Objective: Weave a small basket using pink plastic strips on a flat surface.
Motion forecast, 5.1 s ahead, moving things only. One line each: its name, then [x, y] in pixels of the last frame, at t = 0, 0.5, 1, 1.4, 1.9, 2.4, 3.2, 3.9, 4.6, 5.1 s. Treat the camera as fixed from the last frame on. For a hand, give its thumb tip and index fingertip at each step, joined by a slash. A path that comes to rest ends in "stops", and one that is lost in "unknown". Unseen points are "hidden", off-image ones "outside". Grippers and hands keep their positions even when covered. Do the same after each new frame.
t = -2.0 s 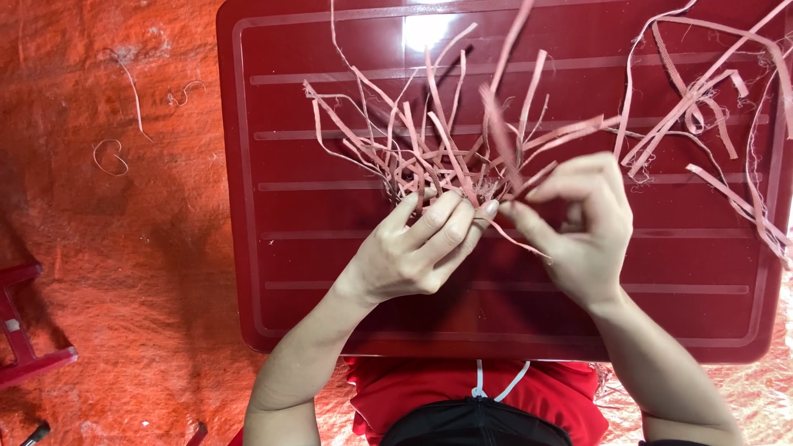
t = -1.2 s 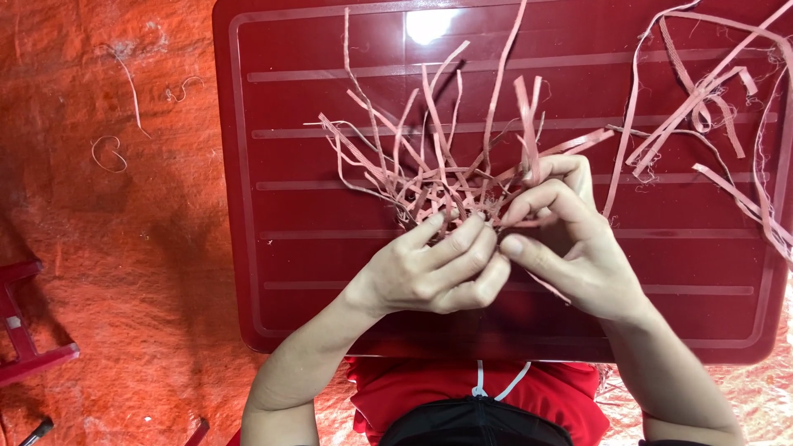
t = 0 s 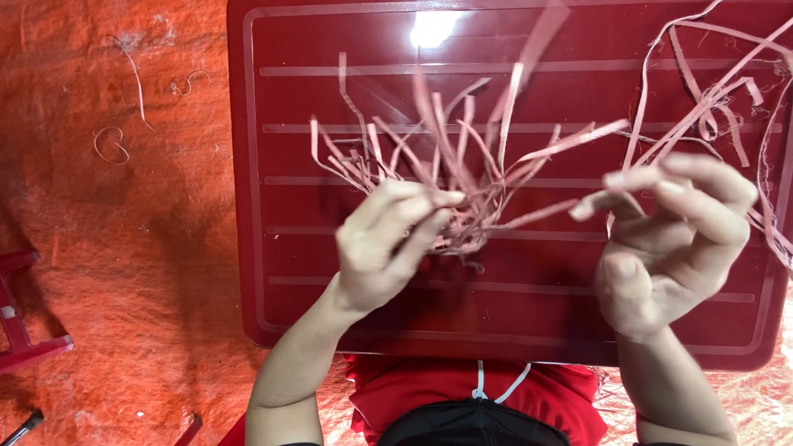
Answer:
partly woven pink strip basket: [454, 217] [462, 223] [464, 215] [474, 213] [481, 212] [473, 209] [481, 208] [485, 210] [484, 213] [475, 208]
left hand: [443, 214]/[447, 197] [393, 196]/[418, 196] [449, 201]/[420, 157] [504, 251]/[512, 231] [491, 246]/[514, 231] [489, 235]/[507, 224] [518, 258]/[524, 255] [517, 258]/[529, 254] [515, 253]/[528, 254] [498, 229]/[503, 238]
right hand: [627, 255]/[666, 194] [535, 244]/[547, 208] [518, 222]/[505, 215] [524, 224]/[513, 227] [510, 244]/[509, 240] [527, 223]/[518, 202] [525, 234]/[546, 195] [558, 206]/[574, 170] [601, 254]/[561, 202] [606, 227]/[599, 205]

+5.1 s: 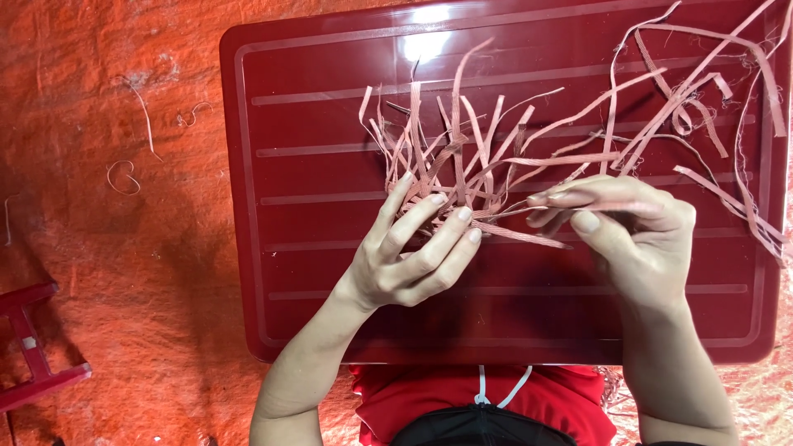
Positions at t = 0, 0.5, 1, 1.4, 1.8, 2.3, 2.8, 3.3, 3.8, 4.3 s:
left hand: [472, 227]/[474, 235] [466, 223]/[462, 228] [471, 231]/[458, 206] [472, 233]/[456, 206] [475, 229]/[474, 231] [481, 218]/[501, 221] [460, 210]/[486, 202] [457, 209]/[481, 200] [476, 235]/[486, 235] [484, 241]/[497, 238]
right hand: [572, 219]/[565, 198] [565, 191]/[564, 191] [523, 283]/[522, 279] [535, 202]/[569, 172] [505, 205]/[521, 183] [517, 209]/[523, 200] [527, 197]/[559, 164] [542, 193]/[588, 169] [542, 196]/[540, 192] [523, 205]/[508, 196]

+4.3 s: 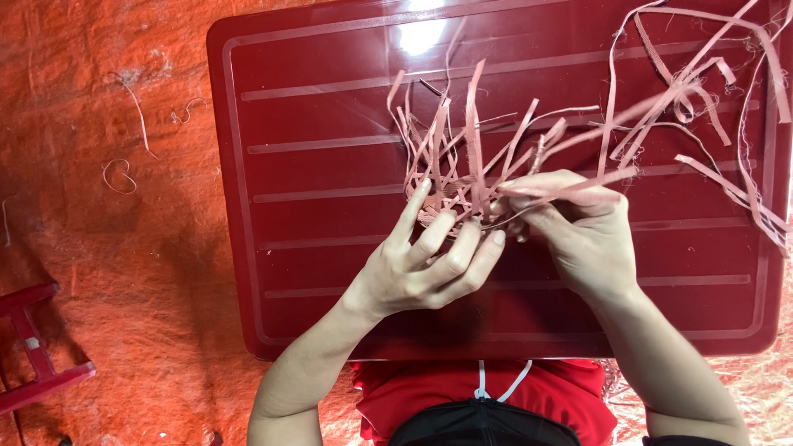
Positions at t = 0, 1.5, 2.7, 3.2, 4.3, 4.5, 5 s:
left hand: [483, 238]/[496, 235] [478, 246]/[447, 217] [462, 234]/[429, 193] [460, 236]/[434, 196] [441, 209]/[461, 212] [449, 211]/[468, 219] [450, 212]/[475, 219]
right hand: [522, 200]/[507, 191] [542, 200]/[554, 186] [487, 241]/[516, 172] [489, 231]/[507, 203] [485, 229]/[493, 216] [500, 224]/[500, 217] [497, 229]/[504, 224]

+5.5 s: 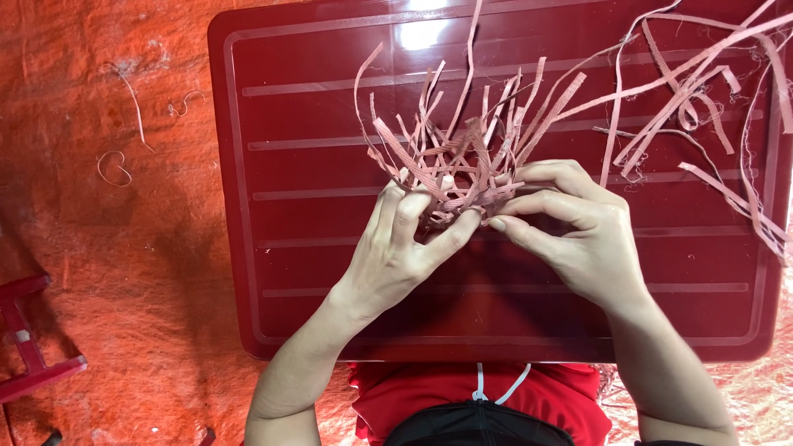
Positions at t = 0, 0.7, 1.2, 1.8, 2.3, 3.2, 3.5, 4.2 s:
left hand: [448, 206]/[475, 206] [467, 224]/[474, 212] [459, 229]/[460, 223] [453, 218]/[469, 210] [456, 220]/[470, 210] [471, 240]/[434, 185] [472, 234]/[422, 172] [460, 223]/[433, 180]
right hand: [497, 223]/[500, 209] [494, 223]/[492, 212] [482, 235]/[480, 224] [490, 220]/[491, 206] [497, 226]/[490, 213] [491, 239]/[504, 210] [493, 245]/[520, 183] [489, 228]/[503, 198]

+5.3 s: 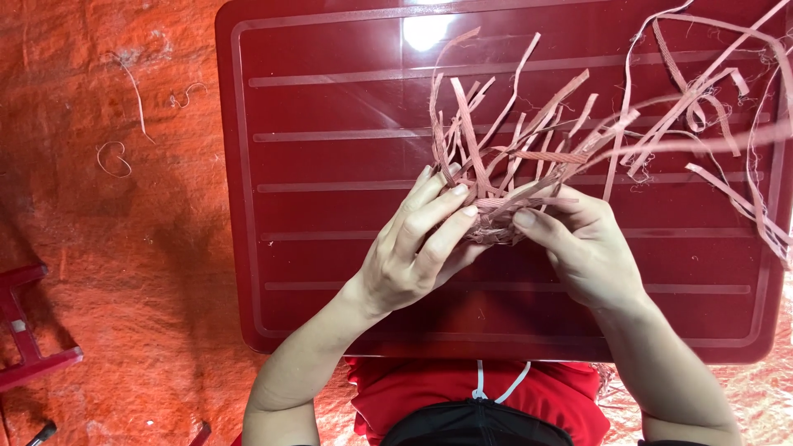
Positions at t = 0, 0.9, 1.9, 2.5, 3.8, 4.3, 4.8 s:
partly woven pink strip basket: [489, 208] [493, 207] [494, 202] [494, 203] [480, 230] [482, 226] [482, 218]
left hand: [483, 238]/[471, 213] [486, 239]/[485, 217] [492, 234]/[479, 198] [467, 226]/[467, 178] [436, 232]/[466, 229] [437, 229]/[461, 222] [475, 244]/[470, 205]
right hand: [517, 213]/[499, 200] [492, 218]/[495, 217] [515, 206]/[515, 194] [537, 201]/[531, 186] [522, 216]/[510, 200] [530, 219]/[528, 215] [527, 206]/[520, 196]

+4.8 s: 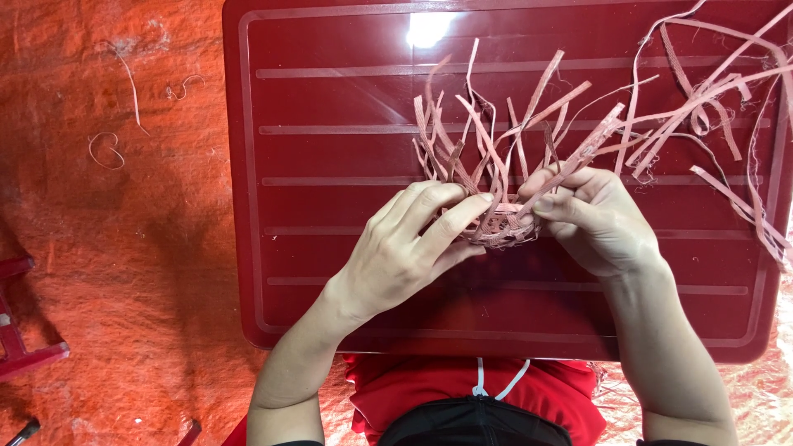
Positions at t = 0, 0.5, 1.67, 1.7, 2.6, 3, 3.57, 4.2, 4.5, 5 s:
partly woven pink strip basket: [491, 214] [495, 213] [495, 211] [494, 211] [496, 213] [499, 215] [497, 212] [503, 204] [504, 200] [494, 195]
left hand: [486, 239]/[483, 200] [482, 226]/[482, 207] [491, 234]/[488, 196] [492, 235]/[488, 197] [493, 255]/[482, 184] [476, 243]/[471, 199] [499, 245]/[496, 209] [483, 209]/[495, 199] [489, 215]/[507, 202] [508, 221]/[520, 210]
right hand: [534, 203]/[527, 194] [532, 216]/[525, 200] [531, 210]/[524, 196] [531, 211]/[525, 196] [533, 216]/[529, 202] [532, 220]/[535, 206] [532, 213]/[527, 200] [542, 205]/[527, 190] [534, 199]/[519, 187] [530, 203]/[529, 177]

